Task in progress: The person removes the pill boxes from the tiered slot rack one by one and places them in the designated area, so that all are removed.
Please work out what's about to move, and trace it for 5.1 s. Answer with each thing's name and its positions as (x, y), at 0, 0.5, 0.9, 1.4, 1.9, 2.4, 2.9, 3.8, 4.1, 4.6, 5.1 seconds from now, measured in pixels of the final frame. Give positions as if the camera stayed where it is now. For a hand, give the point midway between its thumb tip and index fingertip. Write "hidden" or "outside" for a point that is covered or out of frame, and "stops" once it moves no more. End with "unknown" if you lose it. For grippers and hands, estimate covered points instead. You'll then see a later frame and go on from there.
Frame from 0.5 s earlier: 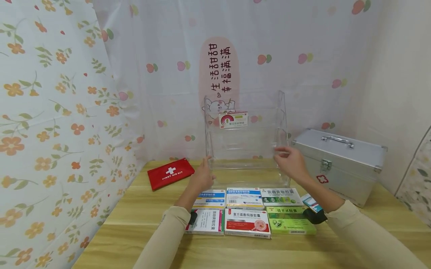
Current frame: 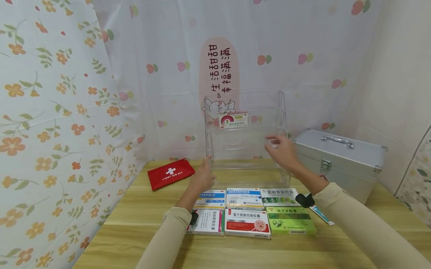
white pill box with red arcs: (234, 120) (234, 120) (234, 120) (233, 121) (227, 121) (222, 123) (224, 123) (236, 116) (239, 121) (242, 136) (254, 157)
right hand: (269, 142) (262, 129) (252, 123) (245, 118) (240, 121) (237, 122) (237, 123) (248, 114) (252, 120) (258, 135) (271, 154)

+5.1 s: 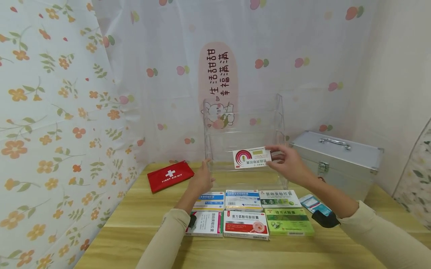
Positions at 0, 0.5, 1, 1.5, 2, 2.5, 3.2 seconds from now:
white pill box with red arcs: (252, 158) (266, 177) (272, 197) (281, 213) (293, 234) (299, 249) (298, 253)
right hand: (269, 156) (283, 175) (291, 194) (299, 210) (312, 228) (319, 244) (321, 245)

